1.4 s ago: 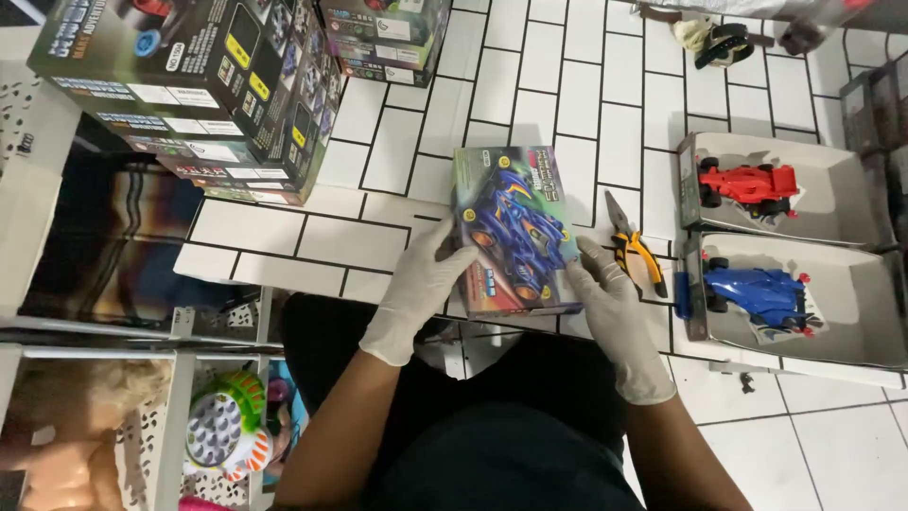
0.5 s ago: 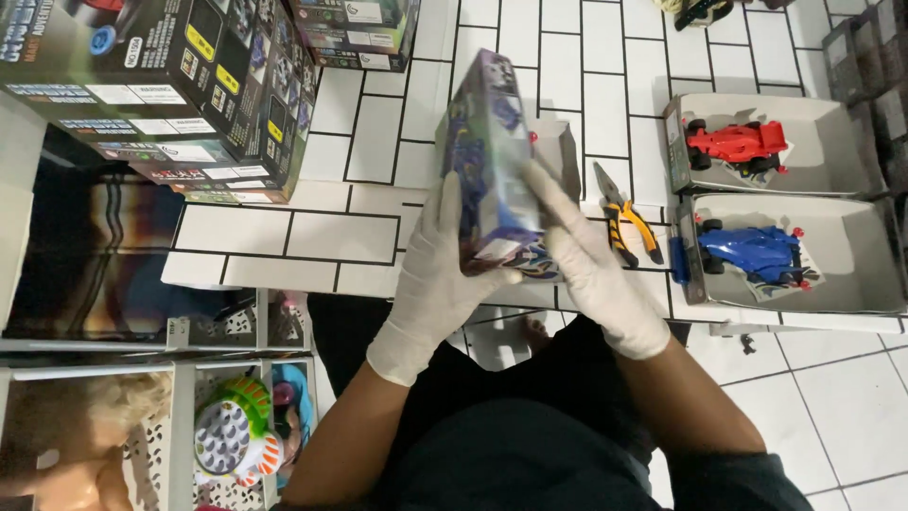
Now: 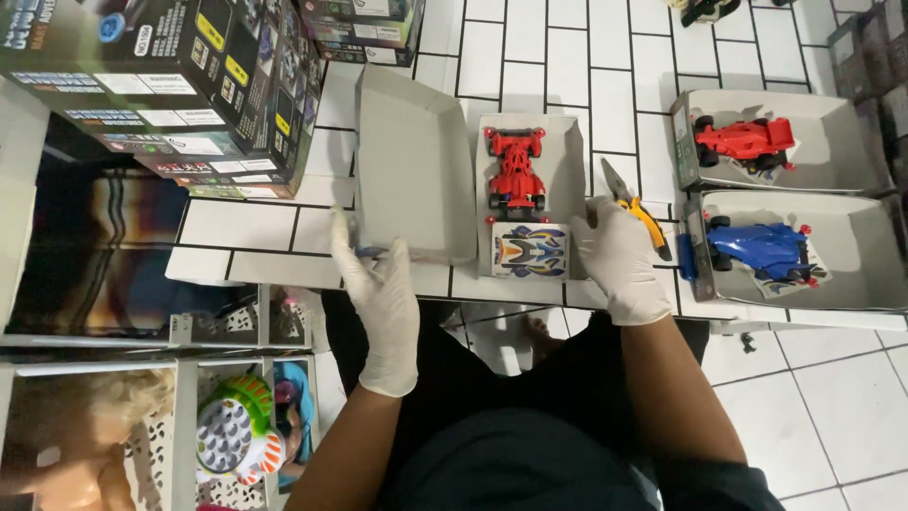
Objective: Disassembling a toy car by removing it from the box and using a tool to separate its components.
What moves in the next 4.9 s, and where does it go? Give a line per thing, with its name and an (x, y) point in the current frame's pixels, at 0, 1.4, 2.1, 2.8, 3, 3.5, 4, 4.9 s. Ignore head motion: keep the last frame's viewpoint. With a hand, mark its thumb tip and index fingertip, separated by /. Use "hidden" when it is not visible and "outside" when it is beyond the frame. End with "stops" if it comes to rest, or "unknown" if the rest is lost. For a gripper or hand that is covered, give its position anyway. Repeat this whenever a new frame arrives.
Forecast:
grey cardboard box tray: (529, 196) (515, 194) (512, 182) stops
red toy car body: (515, 170) (515, 170) (515, 170) (515, 170) (515, 170) (481, 139) (487, 144) (492, 166)
black toy car chassis: (516, 199) (516, 199) (516, 199) (516, 199) (516, 199) (506, 184) (500, 174) (500, 197)
colorful sticker sheet: (531, 250) (531, 250) (531, 250) (518, 217) (516, 226) (522, 195) (523, 223) (514, 230)
left hand: (405, 248)/(336, 209) (487, 281)/(463, 217) (492, 272)/(478, 217) (492, 269)/(479, 245) (485, 249)/(468, 207) (482, 186)/(483, 147) (491, 193)/(487, 147) (494, 211)/(486, 169)
right hand: (570, 222)/(581, 214) (569, 195)/(564, 181) (560, 257)/(555, 215) (536, 229)/(528, 191) (545, 219)/(541, 208) (558, 195)/(543, 191) (555, 201)/(538, 198) (522, 228)/(528, 218)

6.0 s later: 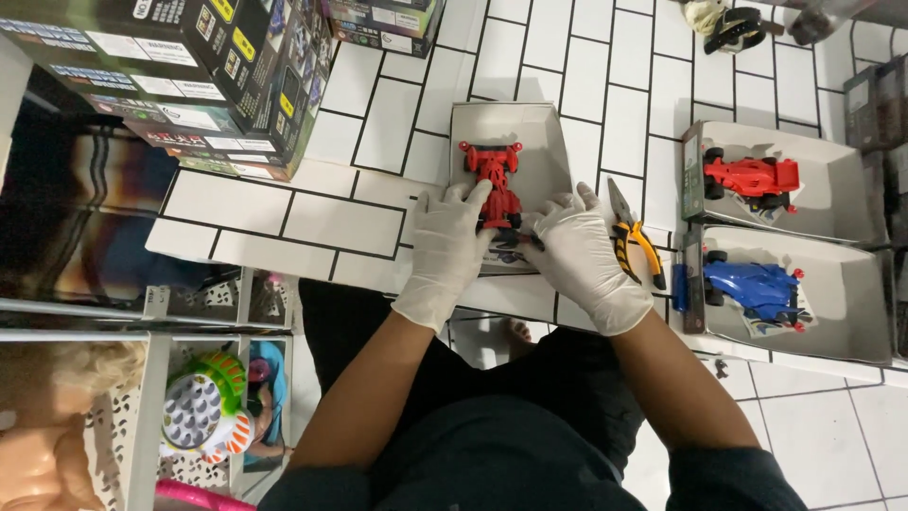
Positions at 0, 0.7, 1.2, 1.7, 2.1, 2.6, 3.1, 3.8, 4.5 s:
red toy car body: (495, 185) (494, 188) (495, 188) (497, 189) (498, 189) (498, 203) (498, 202) (487, 182) (491, 170)
left hand: (492, 234)/(488, 183) (490, 236)/(490, 184) (489, 237)/(493, 186) (490, 237)/(494, 184) (490, 236)/(495, 185) (489, 236)/(494, 187) (489, 237)/(494, 186) (469, 226)/(472, 167) (424, 202)/(446, 167)
right hand: (523, 253)/(526, 230) (521, 153)/(528, 144) (525, 152)/(530, 140) (524, 154)/(525, 146) (527, 148)/(522, 141) (468, 146)/(486, 142) (465, 143)/(480, 141) (510, 194)/(497, 188) (457, 246)/(463, 231)

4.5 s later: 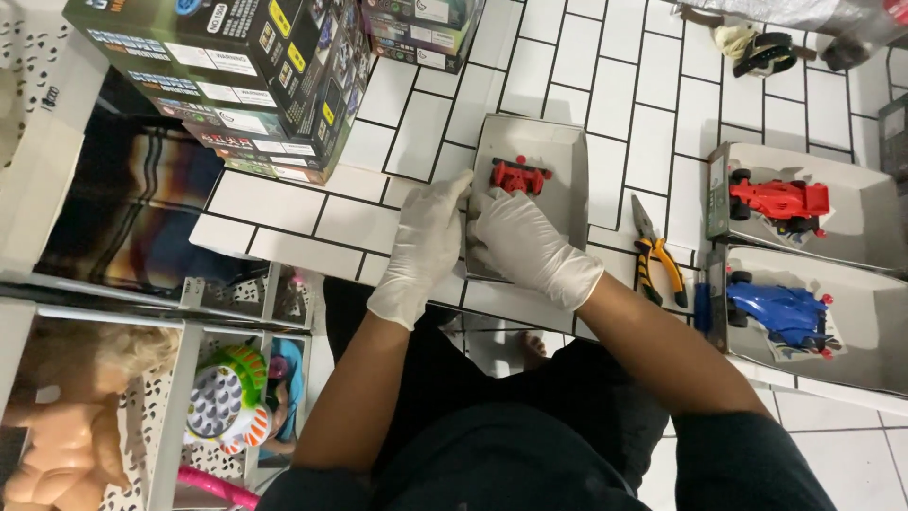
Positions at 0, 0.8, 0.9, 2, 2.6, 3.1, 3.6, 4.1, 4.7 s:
red toy car body: (516, 182) (520, 199) (524, 209) (576, 182) (556, 184) (537, 183) (547, 193) (534, 192) (513, 171)
black toy car chassis: (510, 236) (508, 249) (510, 241) (533, 188) (524, 186) (513, 191) (515, 197) (507, 194) (478, 183)
left hand: (450, 210)/(473, 176) (477, 190)/(492, 158) (491, 194)/(496, 165) (566, 178)/(538, 161) (549, 165)/(516, 162) (520, 219)/(513, 163) (548, 171)/(525, 168) (556, 204)/(533, 195) (518, 186)/(502, 184)
right hand: (480, 253)/(486, 240) (497, 272)/(489, 241) (532, 244)/(525, 215) (598, 220)/(589, 204) (550, 221)/(564, 222) (537, 235)/(555, 197) (546, 241)/(558, 219) (541, 242)/(539, 233) (571, 216)/(575, 231)

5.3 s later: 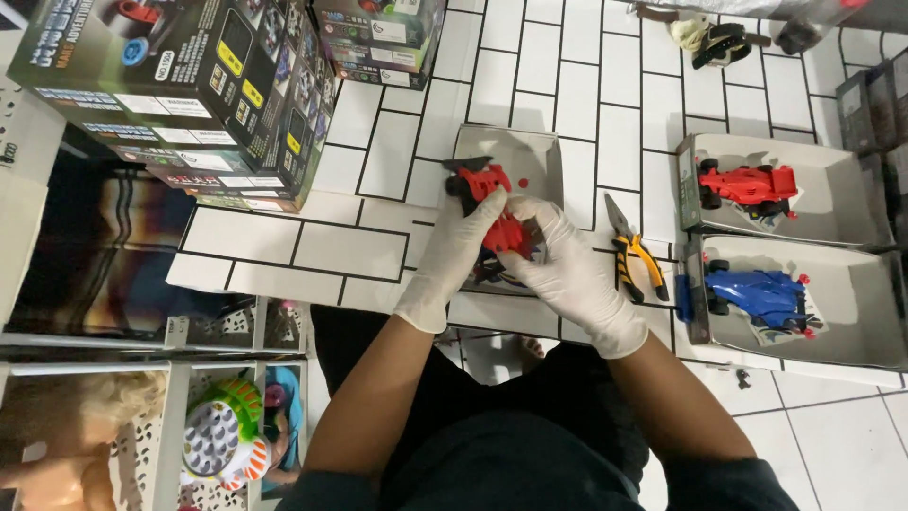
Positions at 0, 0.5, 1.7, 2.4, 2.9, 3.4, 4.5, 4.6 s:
red toy car body: (497, 210) (512, 210) (534, 209) stops
black toy car chassis: (475, 199) (468, 209) (486, 216) (477, 219) (477, 219) (485, 235) (500, 197) (507, 205)
black rubber tire: hidden hidden (566, 214) (557, 220) (555, 196) hidden (546, 184) (546, 184)
left hand: (521, 181)/(495, 171) (488, 193)/(482, 199) (490, 204)/(460, 172) (560, 208)/(554, 231) (546, 175)/(534, 190) (470, 186)/(464, 175) (528, 198)/(512, 202) (531, 201)/(509, 205)
right hand: (498, 254)/(509, 213) (518, 222)/(534, 195) (565, 214)/(554, 203) (544, 217)/(547, 212) (558, 198)/(554, 187) (484, 218)/(490, 176) (547, 214)/(549, 197) (549, 218)/(549, 201)

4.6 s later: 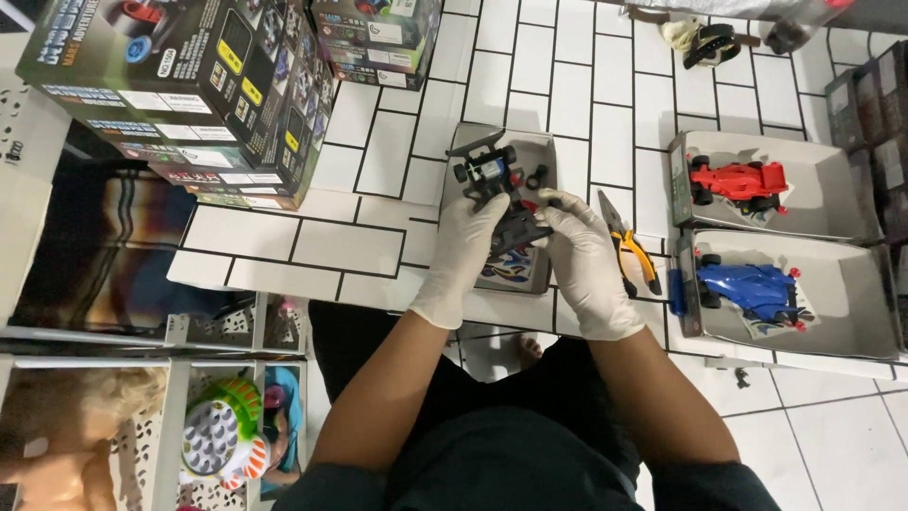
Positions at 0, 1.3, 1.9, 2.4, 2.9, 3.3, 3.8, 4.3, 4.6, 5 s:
black toy car chassis: (498, 194) hidden (472, 210) (472, 210) (472, 210) (472, 210) (472, 210) (472, 210) (472, 210) (487, 229)
small black wheel hub: hidden (508, 220) (497, 211) (400, 150) (501, 208) (523, 203) (550, 196) (514, 174) (492, 160) (469, 147)
left hand: (523, 194)/(503, 199) (529, 229)/(529, 195) (512, 209)/(517, 196) (410, 155)/(398, 130) (502, 208)/(503, 191) (534, 200)/(538, 199) (540, 174)/(540, 182) (529, 144)/(521, 165) (509, 154)/(499, 133) (472, 185)/(460, 154)
right hand: (542, 210)/(542, 195) (528, 211)/(515, 214) (509, 216)/(505, 225) (557, 221)/(550, 224) (533, 196)/(520, 181) (529, 213)/(537, 198) (535, 194)/(539, 184) (510, 185)/(518, 168) (521, 189)/(524, 182) (499, 212)/(502, 197)

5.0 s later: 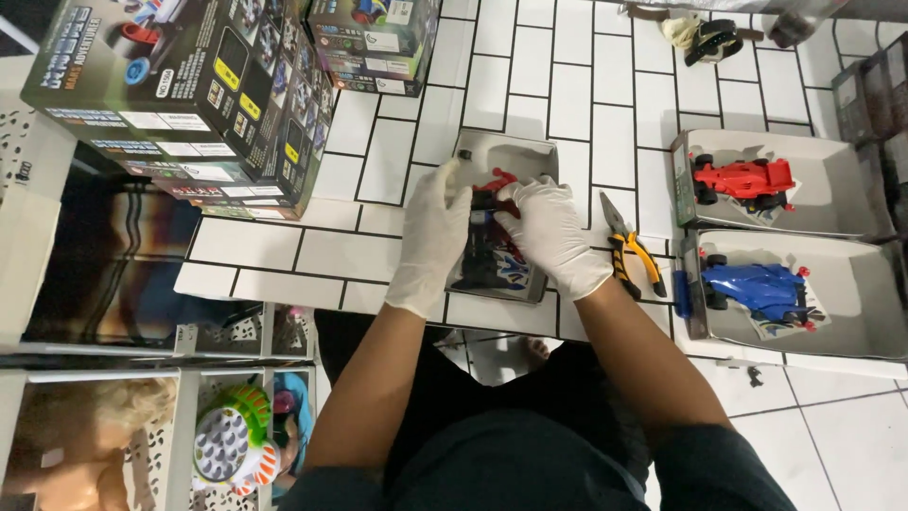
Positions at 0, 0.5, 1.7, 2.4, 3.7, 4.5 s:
black toy car chassis: (481, 241) (501, 230) (481, 212) (460, 235) stops
left hand: (470, 192)/(458, 161) (503, 204)/(475, 173) (501, 209)/(472, 193) (540, 209)/(545, 221) (532, 173)/(537, 187) (535, 182)/(543, 196)
right hand: (499, 217)/(502, 201) (519, 187)/(525, 177) (514, 237)/(517, 209) (535, 215)/(540, 210) (533, 197)/(531, 191) (534, 204)/(531, 195)

